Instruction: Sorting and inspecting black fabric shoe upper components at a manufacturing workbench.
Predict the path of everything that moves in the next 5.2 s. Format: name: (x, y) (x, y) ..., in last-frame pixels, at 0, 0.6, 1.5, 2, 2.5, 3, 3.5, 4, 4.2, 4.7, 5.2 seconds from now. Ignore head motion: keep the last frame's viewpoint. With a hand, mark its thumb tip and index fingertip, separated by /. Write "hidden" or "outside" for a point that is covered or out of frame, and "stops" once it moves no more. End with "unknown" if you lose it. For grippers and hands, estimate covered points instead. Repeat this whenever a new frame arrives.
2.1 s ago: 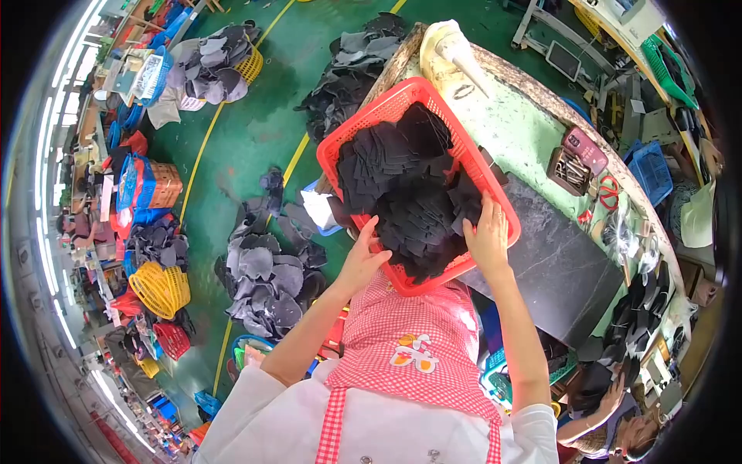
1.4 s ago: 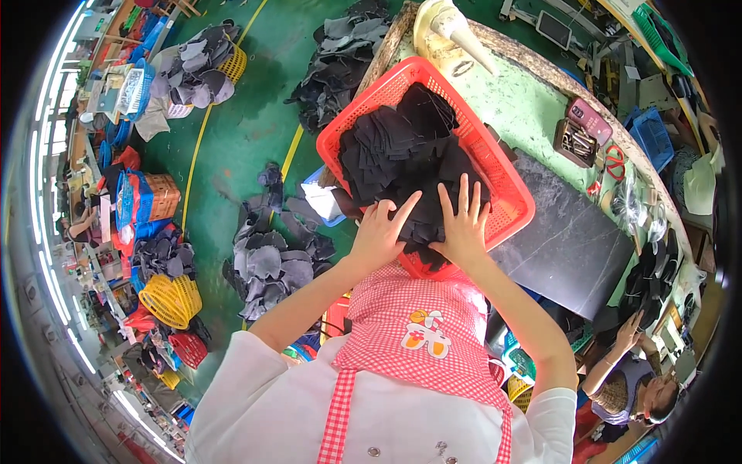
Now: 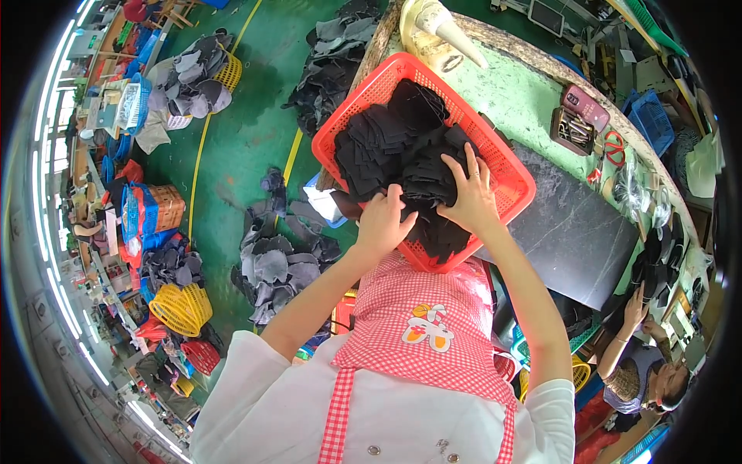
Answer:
stack of black fabric uppers: (431, 186) (432, 199) (422, 212) (583, 179) (574, 157) (566, 161) (568, 148) stops
bunch of grey notched pieces: hidden hidden hidden (429, 195) (429, 195) (429, 195) (429, 195) (429, 195) (429, 195) (438, 217) (433, 222)
left hand: (412, 220)/(400, 195) (404, 162)/(427, 173) (353, 218)/(386, 197) (531, 152)/(550, 153) (568, 180)/(550, 132) (559, 204)/(537, 141) (568, 183)/(545, 135) (584, 206)/(561, 149) (489, 205)/(491, 200) (417, 191)/(400, 164) (416, 181)/(411, 164)
right hand: (442, 211)/(445, 155) (440, 178)/(450, 158) (432, 268)/(483, 196) (587, 227)/(602, 191) (568, 197)/(582, 164) (571, 199)/(567, 170) (581, 179)/(582, 165) (617, 210)/(621, 203) (540, 226)/(537, 224) (454, 208)/(459, 184) (438, 210)/(451, 177)

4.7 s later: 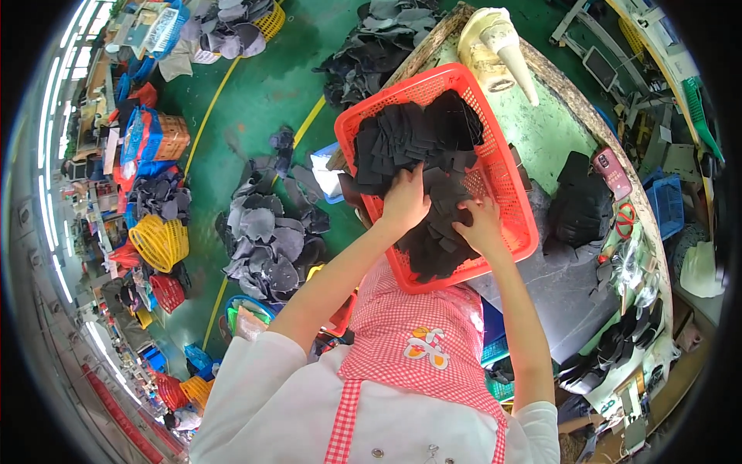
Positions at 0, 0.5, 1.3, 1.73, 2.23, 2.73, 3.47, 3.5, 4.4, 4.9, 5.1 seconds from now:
bunch of grey notched pieces: (438, 230) (432, 233) (427, 236) (427, 243) (427, 243) (427, 243) (427, 243) (427, 243) (431, 241) (423, 238) (422, 238)
grey notched piece: hidden hidden (419, 183) (415, 193) (413, 186) (419, 190) (418, 198) (423, 198) (442, 113) stops
grey notched piece: hidden hidden hidden (443, 189) (461, 175) (465, 162) (440, 188) (443, 187) (456, 109) stops
left hand: (425, 198)/(417, 167) (427, 188)/(428, 171) (402, 186)/(410, 179) (395, 190)/(421, 182) (395, 185)/(405, 181) (409, 187)/(409, 176) (390, 156)/(388, 168) (378, 151)/(380, 167) (390, 222)/(386, 212) (398, 237)/(415, 198) (397, 237)/(418, 199)
right hand: (456, 226)/(468, 204) (440, 224)/(463, 194) (448, 212)/(466, 189) (447, 187)/(448, 186) (471, 179)/(472, 177) (471, 171)/(472, 165) (444, 192)/(456, 194) (445, 191)/(458, 193) (429, 240)/(455, 204) (422, 250)/(443, 218) (419, 244)/(441, 212)

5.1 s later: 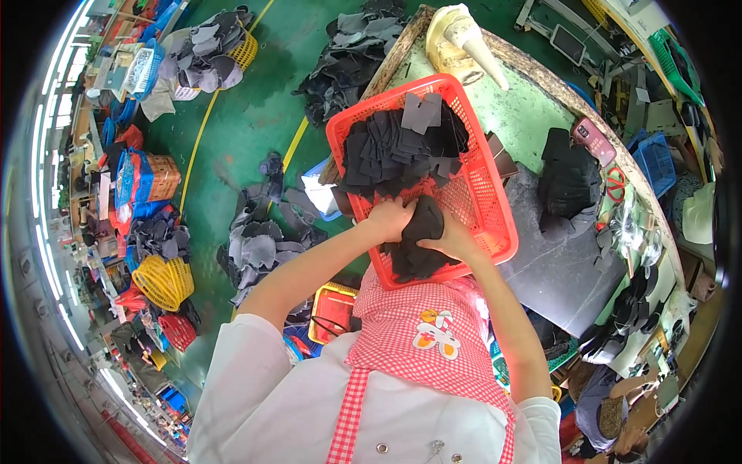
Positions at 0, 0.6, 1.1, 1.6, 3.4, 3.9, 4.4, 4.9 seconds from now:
red plastic basket: (422, 181) (422, 181) (422, 181) (422, 181) (422, 181) (422, 181) (410, 176) (422, 129)
bunch of grey notched pieces: (420, 238) (448, 216) (617, 242) stops
left hand: (396, 240)/(411, 201) (427, 201)/(438, 167) (614, 221)/(623, 191) (557, 149)/(564, 151) (567, 248)/(597, 220) (564, 242)/(586, 236) (463, 241)/(492, 213) (518, 151)/(539, 127)
right hand: (418, 244)/(434, 210) (449, 208)/(447, 190) (629, 241)/(630, 218) (628, 252)/(636, 249) (431, 294)/(432, 292) (426, 288)/(423, 285) (515, 339)/(511, 339) (585, 206)/(593, 205)

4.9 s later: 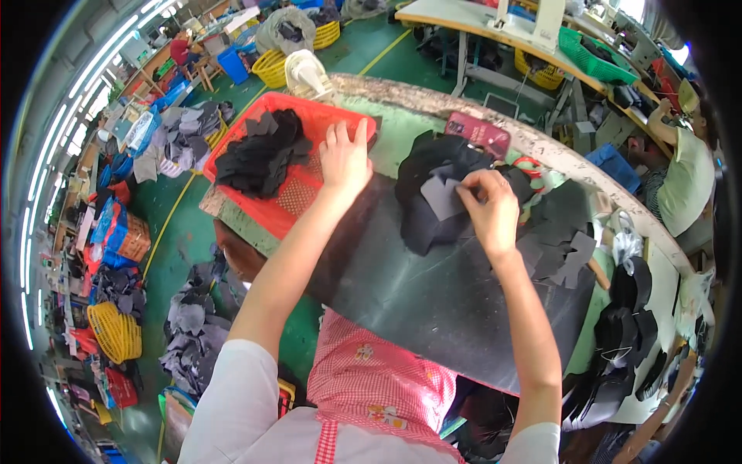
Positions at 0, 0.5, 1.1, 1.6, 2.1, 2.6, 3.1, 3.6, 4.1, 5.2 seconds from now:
grey notched piece: (442, 196) (504, 230) (528, 262) (511, 284) (469, 316) (441, 324) (453, 328) (567, 352) stops
grey notched piece: hidden hidden hidden hidden (519, 285) (519, 285) (519, 285) (525, 296) (468, 292) (441, 317)
black fabric upper: hidden hidden hidden (457, 258) (445, 311) (445, 311) (465, 320) (510, 327) (559, 332) (559, 332)
black fabric upper: hidden hidden hidden hidden (448, 262) (448, 262) (448, 262) (452, 289) (440, 305) (448, 308)
black fabric upper: hidden hidden hidden hidden hidden hidden hidden hidden (450, 253) (474, 281)
left hand: (368, 157)/(375, 120) (474, 199)/(472, 163) (480, 254)/(503, 237) (492, 223)/(491, 220) (428, 325)/(431, 318) (429, 324)/(415, 323) (425, 302)/(430, 297) (444, 275)/(440, 274) (448, 252)/(439, 247) (418, 312)/(427, 296)
right hand: (467, 190)/(475, 182) (512, 237)/(521, 238) (527, 267)/(544, 258) (521, 277)/(514, 275) (487, 321)/(483, 317) (451, 334)/(454, 343) (470, 343)/(489, 327) (535, 307)/(541, 310) (479, 297)/(481, 301) (447, 332)/(458, 337)

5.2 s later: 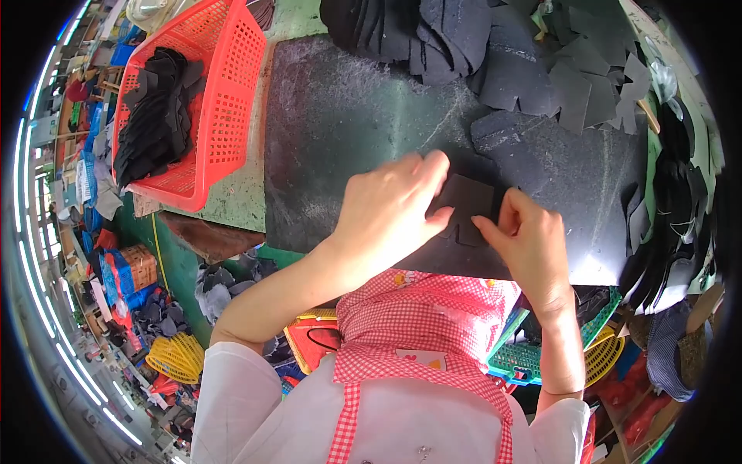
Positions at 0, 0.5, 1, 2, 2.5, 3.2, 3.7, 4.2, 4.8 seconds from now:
grey notched piece: (466, 209) (584, 208) (627, 199) (627, 199) (627, 199) (627, 199) hidden hidden hidden
grey notched piece: (582, 97) (582, 97) (574, 71) (498, 189) (480, 195) (482, 208) (564, 206) (626, 206) (626, 206)
grey notched piece: hidden hidden hidden hidden (571, 137) (571, 137) (571, 137) (536, 126) (552, 126)
black fabric upper: (470, 186) (598, 189) (624, 181) (624, 181) (624, 181) (624, 181) hidden hidden hidden
black fabric upper: (508, 148) (508, 148) (476, 187) (459, 206) (459, 206) (484, 187) (566, 183) (619, 181) (619, 181)
black fabric upper: hidden hidden hidden hidden (512, 76) (512, 76) (517, 69) (492, 97) (457, 178)
left hand: (430, 206)/(434, 181) (497, 209)/(513, 181) (466, 205)/(491, 203) (495, 163)/(480, 168) (460, 199)/(445, 205) (443, 203)/(434, 188) (519, 111)/(525, 92) (498, 120)/(491, 111) (458, 222)/(460, 201)
right hand: (480, 223)/(498, 226) (589, 218)/(612, 204) (555, 109)/(571, 87) (539, 156)/(546, 133) (495, 216)/(492, 229) (483, 213)/(508, 194) (603, 164)/(617, 170) (530, 141)/(560, 97) (542, 127)/(538, 112)

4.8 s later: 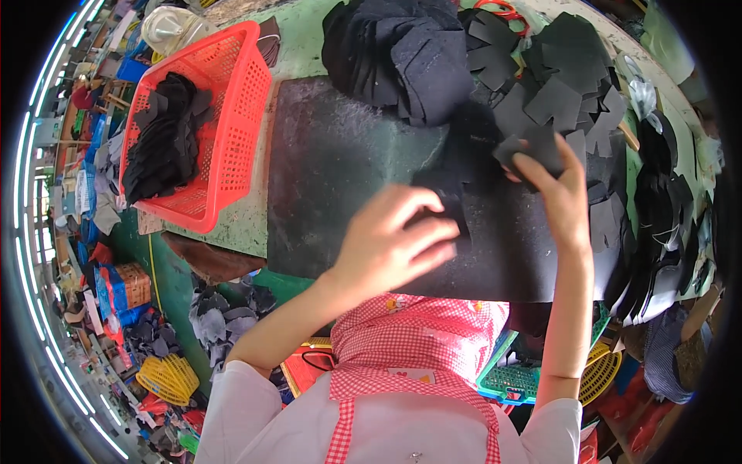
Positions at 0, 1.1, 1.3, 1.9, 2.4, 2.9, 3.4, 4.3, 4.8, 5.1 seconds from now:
grey notched piece: (529, 157) (466, 256) (453, 243) (450, 234) (595, 223) (602, 224) stops
grey notched piece: hidden (565, 160) (565, 160) (565, 160) (565, 160) (503, 213) (505, 227) (456, 231) (436, 247) (439, 244)
black fabric upper: (441, 209) (451, 210) (451, 210) (454, 212) (600, 207) (597, 198) stops
black fabric upper: (473, 133) (473, 133) (473, 133) (473, 133) (482, 148) (477, 158) (471, 212) (471, 212) (471, 212) (450, 226)
left hand: (443, 249)/(444, 229) (434, 266)/(424, 258) (430, 247)/(418, 248) (421, 238)/(424, 216) (478, 184)/(492, 157) (472, 176)/(483, 160) (451, 249)/(453, 229) (433, 232)/(421, 231) (420, 242)/(402, 237) (417, 237)/(405, 224)
right hand: (520, 159)/(517, 144) (467, 245)/(476, 241) (470, 236)/(479, 238) (467, 229)/(491, 211) (600, 207)/(620, 195) (522, 203)/(521, 184) (502, 203)/(503, 193) (474, 242)/(482, 246) (453, 259)/(463, 268) (467, 240)/(484, 220)

